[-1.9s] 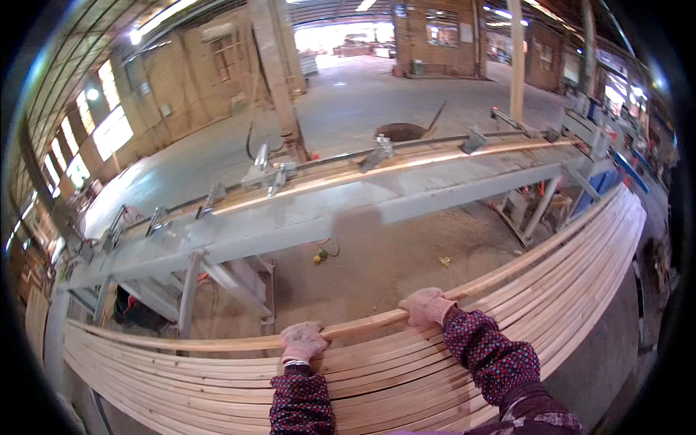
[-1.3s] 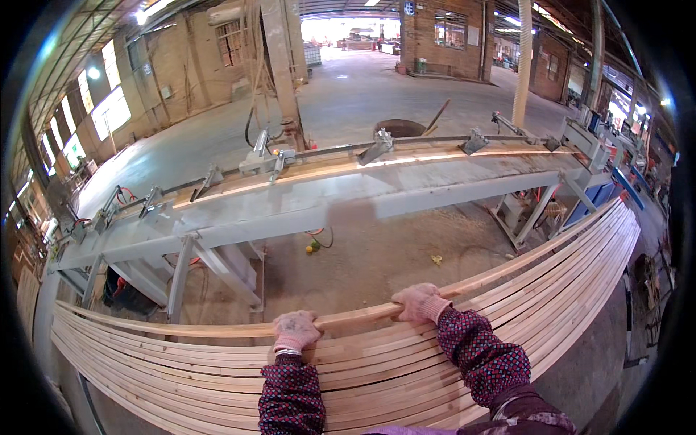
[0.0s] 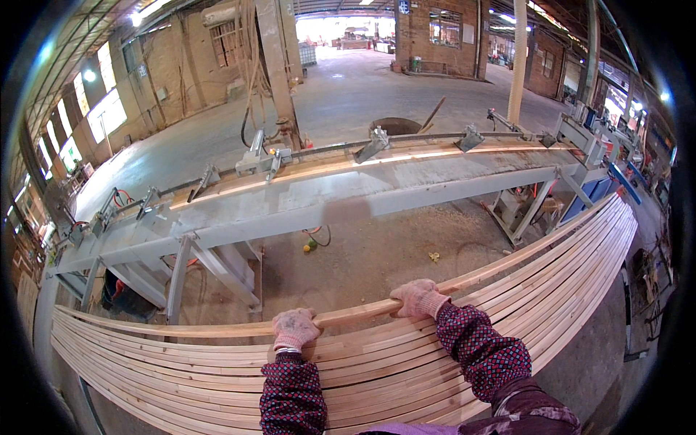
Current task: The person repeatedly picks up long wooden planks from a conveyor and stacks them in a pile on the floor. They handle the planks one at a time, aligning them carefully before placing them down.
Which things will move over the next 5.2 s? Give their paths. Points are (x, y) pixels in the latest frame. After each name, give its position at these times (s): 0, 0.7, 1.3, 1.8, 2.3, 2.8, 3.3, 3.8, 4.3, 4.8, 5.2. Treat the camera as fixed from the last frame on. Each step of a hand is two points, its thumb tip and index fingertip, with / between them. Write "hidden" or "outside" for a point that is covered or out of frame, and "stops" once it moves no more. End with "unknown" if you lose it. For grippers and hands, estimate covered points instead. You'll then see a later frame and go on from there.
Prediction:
long wooden plank: (357, 313) (357, 313) (357, 313) (357, 312) (357, 312) (345, 314) (287, 325) (341, 317) (348, 313) stops
long wooden plank: (364, 163) (364, 163) (364, 163) (364, 163) (364, 163) (315, 272) (279, 297) (306, 334) (313, 333) (320, 329) (313, 335)
left hand: (321, 329)/(312, 319) (321, 328)/(312, 318) (322, 329)/(313, 318) (321, 328)/(312, 318) (320, 328)/(312, 319) (321, 322)/(314, 317) (322, 311)/(312, 284) (326, 324)/(322, 307) (326, 323)/(322, 308) (326, 317)/(318, 289) (325, 322)/(320, 311)
right hand: (396, 315)/(400, 303) (397, 315)/(400, 303) (396, 316)/(400, 302) (396, 316)/(400, 302) (397, 315)/(402, 302) (374, 288)/(375, 261) (381, 275)/(371, 256) (385, 300)/(384, 296) (383, 300)/(382, 296) (383, 292)/(383, 294) (375, 301)/(377, 296)

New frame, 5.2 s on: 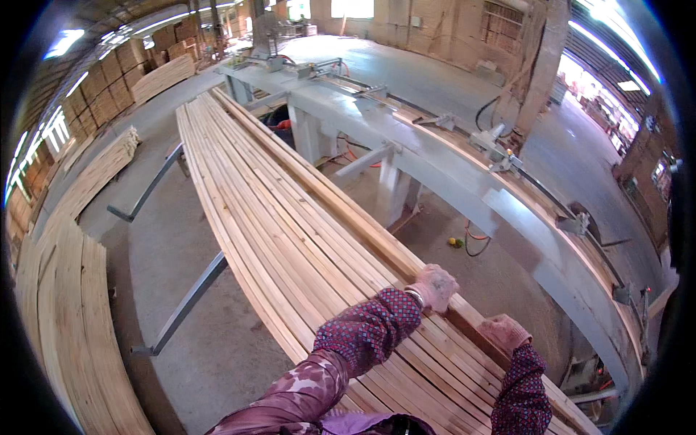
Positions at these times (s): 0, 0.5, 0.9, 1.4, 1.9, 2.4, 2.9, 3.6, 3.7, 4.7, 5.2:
long wooden plank: (457, 320) (446, 304) (456, 318) stops
long wooden plank: (462, 310) (453, 298) (461, 311) stops
long wooden plank: (533, 199) (533, 199) (533, 199) (533, 199) (533, 199) (533, 199) (533, 199) (533, 199) (533, 199) (473, 279) (467, 302)
left hand: (439, 305)/(443, 295) (429, 293)/(438, 282) (426, 298)/(437, 279) (426, 296)/(438, 277) (425, 296)/(440, 276) (434, 301)/(443, 283) (436, 307)/(442, 286) (436, 307)/(443, 285) (435, 307)/(442, 285) (439, 301)/(452, 283) (442, 306)/(461, 277)
right hand: (482, 328)/(482, 327) (483, 331)/(484, 329) (470, 332)/(477, 328) (471, 332)/(477, 327) (471, 332)/(478, 328) (481, 339)/(485, 334) (480, 337)/(484, 332) (475, 338)/(484, 330) (475, 338)/(484, 330) (492, 300)/(496, 288) (490, 327)/(482, 329)

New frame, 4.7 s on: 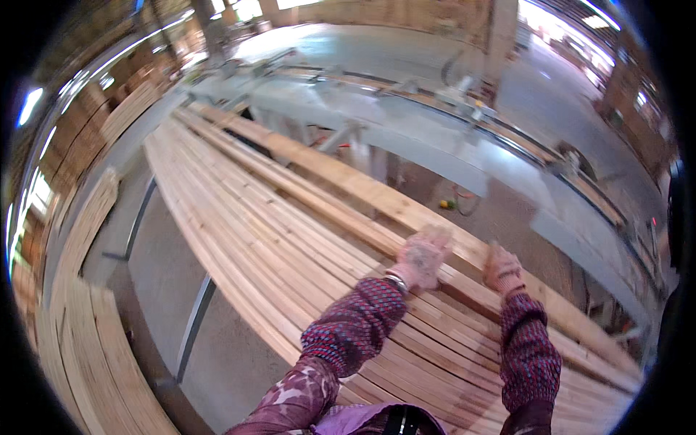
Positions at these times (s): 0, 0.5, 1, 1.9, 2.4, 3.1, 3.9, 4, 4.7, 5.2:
long wooden plank: (465, 246) (467, 270) (469, 270) (471, 270) (461, 268) (466, 269) stops
left hand: (434, 275)/(445, 254) (439, 279)/(453, 246) (436, 281)/(450, 251) (436, 274)/(452, 249) (421, 268)/(436, 236) (421, 269)/(438, 237) (428, 278)/(441, 241) stops
right hand: (492, 262)/(494, 249) (494, 292)/(487, 295) (489, 292)/(490, 292) (479, 287)/(486, 284) (488, 303)/(495, 288) (490, 304)/(497, 291) (486, 306)/(498, 287) stops

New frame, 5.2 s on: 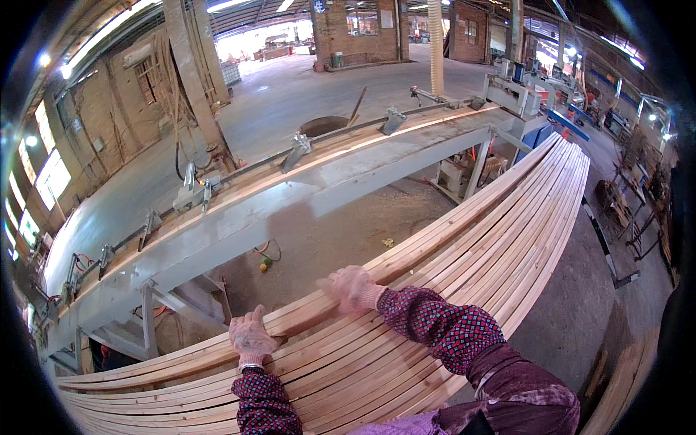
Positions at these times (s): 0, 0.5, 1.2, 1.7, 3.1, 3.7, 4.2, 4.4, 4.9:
long wooden plank: (307, 320) (306, 320) (303, 321) (307, 324) (288, 325) (295, 323) stops
long wooden plank: (303, 312) (302, 312) (298, 313) (300, 316) (284, 317) (291, 316) stops
long wooden plank: (300, 304) (299, 305) (294, 307) (295, 309) (280, 311) (287, 309) stops
long wooden plank: (283, 177) (283, 177) (283, 177) (252, 314) (290, 296) (308, 298) (309, 297) (298, 296) (269, 304)
left hand: (283, 337)/(260, 310) (283, 336)/(261, 309) (284, 335)/(261, 309) (282, 337)/(270, 311) (271, 340)/(252, 309) (269, 340)/(252, 306) (274, 342)/(253, 307) (277, 340)/(255, 307) (285, 338)/(260, 307)
right hand: (336, 303)/(326, 286) (333, 307)/(326, 286) (319, 293)/(322, 284) (301, 273)/(316, 270) (297, 306)/(308, 299) (291, 304)/(308, 295) (296, 299)/(311, 298) (303, 299)/(310, 295) (302, 300)/(312, 292)

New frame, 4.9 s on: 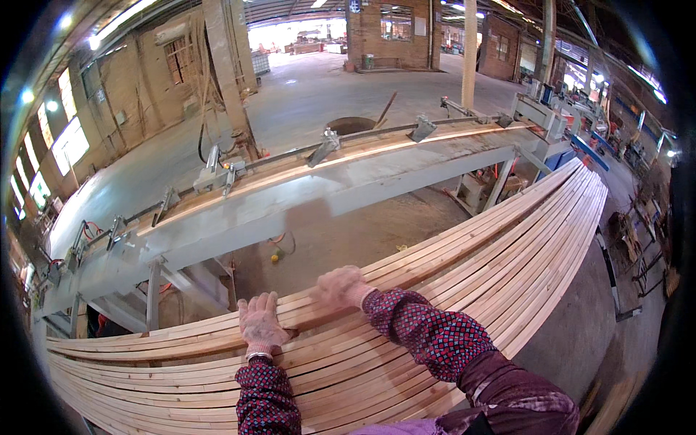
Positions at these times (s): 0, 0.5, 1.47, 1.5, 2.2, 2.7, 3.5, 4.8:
long wooden plank: (315, 166) (315, 166) (315, 166) (315, 166) (315, 166) (315, 166) (270, 281) (284, 293)
right hand: (317, 294)/(328, 288) (321, 291)/(330, 288) (316, 293)/(331, 288) (316, 293)/(330, 288) (315, 294)/(328, 288) (318, 294)/(330, 289) (298, 255)/(309, 245) (314, 285)/(322, 279)

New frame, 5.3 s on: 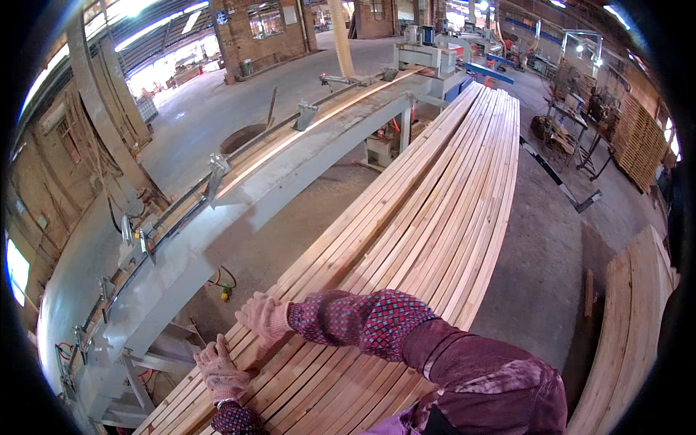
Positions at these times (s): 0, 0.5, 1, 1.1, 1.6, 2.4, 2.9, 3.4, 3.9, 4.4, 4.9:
long wooden plank: (259, 352) (259, 352) (281, 332) (283, 335) (281, 339) (280, 348) stops
long wooden plank: (251, 347) (252, 347) (275, 326) (277, 330) (276, 332) (274, 342) stops
long wooden plank: (245, 341) (245, 342) (269, 323) (271, 326) (268, 327) (267, 336) stops
long wooden plank: (239, 336) (234, 345) (254, 335) (254, 337) (251, 329) (256, 330) (256, 330) (256, 330) (256, 330) (256, 330) hidden
long wooden plank: (234, 331) (230, 338) (250, 329) (251, 330) (248, 323) (251, 325) (250, 325) (250, 325) (250, 325) (250, 325) hidden
long wooden plank: (294, 136) (294, 136) (294, 136) (294, 136) (294, 136) (294, 136) (294, 136) (294, 136) (294, 136) (294, 136) (235, 311)
left hand: (253, 370)/(216, 337) (244, 379)/(214, 349) (254, 371)/(236, 339) (254, 371)/(234, 339) (263, 370)/(232, 334) (254, 340)/(236, 342) (253, 338)/(236, 340) (253, 338)/(236, 339) (253, 337)/(236, 340) (253, 338)/(236, 338) (226, 328)/(225, 333)
right hand: (259, 353)/(244, 314) (261, 342)/(235, 323) (285, 335)/(258, 314) (286, 334)/(258, 313) (275, 340)/(265, 313) (260, 331)/(269, 313) (259, 330)/(268, 311) (259, 327)/(267, 311) (260, 327)/(267, 311) (261, 326)/(269, 310) (249, 306)/(252, 287)

